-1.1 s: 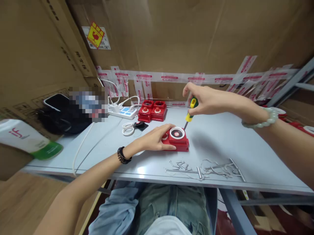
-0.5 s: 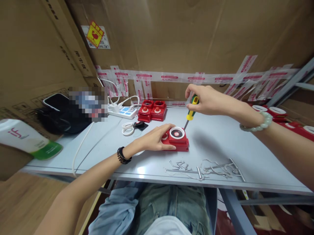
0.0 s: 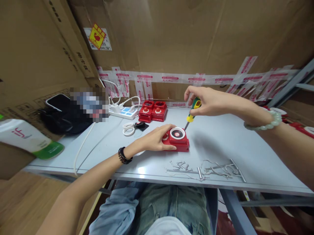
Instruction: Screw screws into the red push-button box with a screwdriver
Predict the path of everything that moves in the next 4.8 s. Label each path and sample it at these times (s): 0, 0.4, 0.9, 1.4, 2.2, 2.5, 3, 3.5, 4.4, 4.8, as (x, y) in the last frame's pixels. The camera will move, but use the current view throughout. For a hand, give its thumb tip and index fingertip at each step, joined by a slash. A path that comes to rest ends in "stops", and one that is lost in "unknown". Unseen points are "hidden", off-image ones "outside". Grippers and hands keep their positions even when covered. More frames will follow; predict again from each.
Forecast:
green and yellow screwdriver: (192, 114) (190, 112) (193, 112) (191, 112) (198, 134) (198, 134) (200, 114) (179, 114) (173, 117) (173, 115)
red box cover with white ring: (175, 138) (176, 138) (175, 138) (175, 138) (180, 137) (180, 137) (174, 137) (184, 140) stops
red box base plate: (177, 148) (176, 149) (176, 149) (176, 148) hidden hidden (174, 148) (185, 151) stops
black plate with red button: (178, 134) (177, 134) (177, 134) (177, 133) hidden hidden (177, 133) (190, 136) stops
left hand: (177, 150)/(180, 130) (177, 150)/(180, 131) (178, 150)/(180, 130) (177, 150)/(179, 130) (185, 163)/(183, 150) (185, 166)/(182, 160) (167, 150)/(168, 128) (181, 152)/(172, 140) (181, 152)/(170, 140) (181, 152)/(174, 139)
right hand: (189, 114)/(186, 102) (189, 111)/(188, 103) (189, 108)/(189, 96) (186, 106)/(189, 95) (193, 129)/(196, 117) (194, 129)/(196, 117) (195, 108)/(199, 98) (177, 107)/(176, 100) (162, 104)/(173, 105) (170, 113)/(170, 107)

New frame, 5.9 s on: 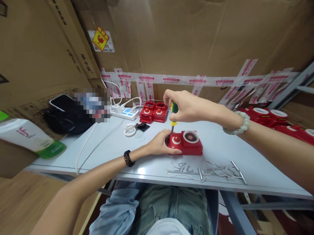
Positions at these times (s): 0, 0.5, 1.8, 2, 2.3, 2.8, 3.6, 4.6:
right hand: (173, 116)/(166, 108) (170, 111)/(171, 107) (176, 114)/(171, 105) (172, 110)/(172, 106) (175, 108)/(172, 101) (175, 110)/(172, 103) (161, 108)/(171, 107) (171, 110)/(171, 108)

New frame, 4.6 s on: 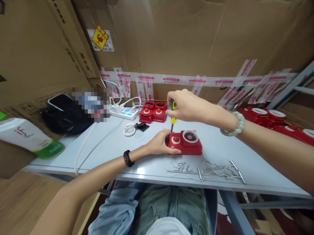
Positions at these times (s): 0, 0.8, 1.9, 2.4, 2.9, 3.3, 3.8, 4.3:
green and yellow screwdriver: (174, 117) (185, 109) (202, 124) (204, 124) (201, 120) (184, 124) (185, 125) (187, 126)
left hand: (182, 153)/(175, 139) (181, 154)/(176, 135) (177, 177)/(179, 175) (178, 176)/(179, 174) (175, 162)/(175, 158) (179, 154)/(180, 132) (180, 154)/(179, 136) (179, 154)/(179, 135)
right hand: (171, 110)/(171, 108) (184, 101)/(183, 96) (199, 117)/(199, 110) (199, 117)/(200, 110) (197, 113)/(201, 106) (182, 119)/(184, 118) (185, 118)/(186, 118) (188, 117)/(190, 116)

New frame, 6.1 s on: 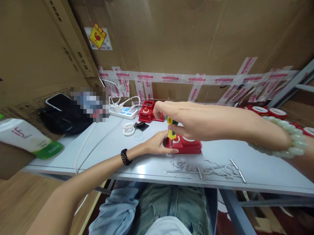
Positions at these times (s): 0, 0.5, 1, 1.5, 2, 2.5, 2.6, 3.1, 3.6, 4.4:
green and yellow screwdriver: (172, 130) (175, 132) (175, 129) (175, 129) (176, 127) (176, 127) (174, 127) (174, 127) (177, 127) (178, 120)
right hand: (171, 127)/(164, 124) (173, 123)/(171, 119) (171, 121)/(169, 114) (173, 121)/(164, 112) (174, 123)/(166, 113) (176, 126)/(165, 115) (174, 127)/(168, 121) (171, 121)/(171, 119) (177, 128)/(169, 116) (179, 118)/(170, 111)

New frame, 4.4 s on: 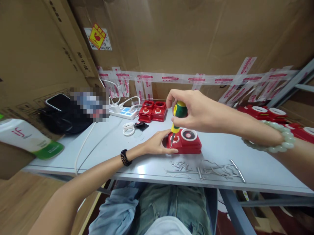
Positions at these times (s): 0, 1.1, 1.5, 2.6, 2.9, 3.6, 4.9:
green and yellow screwdriver: (178, 120) (201, 130) (233, 103) (208, 121) (207, 122) (223, 122) (223, 122)
red box cover with white ring: (184, 140) (187, 139) (186, 139) (188, 126) (190, 125) (200, 106) (199, 106)
left hand: (179, 153)/(179, 135) (182, 165)/(179, 161) (185, 150)/(184, 128) (188, 137)/(186, 117) (185, 129)/(186, 124) (188, 148)/(190, 131) (136, 121)/(143, 122)
right hand: (178, 118)/(170, 111) (197, 126)/(197, 120) (233, 82)/(237, 88) (192, 129)/(190, 119) (189, 127)/(190, 121) (203, 108)/(207, 104) (203, 108)/(206, 105)

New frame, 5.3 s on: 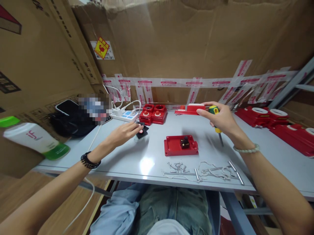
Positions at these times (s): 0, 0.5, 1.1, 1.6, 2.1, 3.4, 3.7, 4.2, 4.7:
green and yellow screwdriver: (217, 123) (216, 123) (216, 123) (213, 124) (203, 120) (193, 128) (200, 123) stops
red box cover with white ring: (192, 110) (191, 110) (191, 111) (187, 116) (184, 121) (181, 127) (187, 122) stops
black plate with red button: (141, 131) (139, 130) (138, 125) stops
left hand: (135, 130)/(143, 128) (140, 143)/(142, 141) (141, 129)/(141, 121) (143, 136)/(142, 133) (185, 123)/(187, 110) (173, 112)/(178, 123) (180, 130)/(185, 114) (180, 132)/(183, 115) (179, 132)/(182, 116)
right hand: (196, 111)/(200, 107) (196, 111)/(200, 107) (195, 112)/(199, 108) (192, 118)/(195, 109) (186, 131)/(188, 110) (181, 134)/(179, 118) (181, 136)/(188, 113) (181, 138)/(187, 111) (182, 139)/(187, 112)

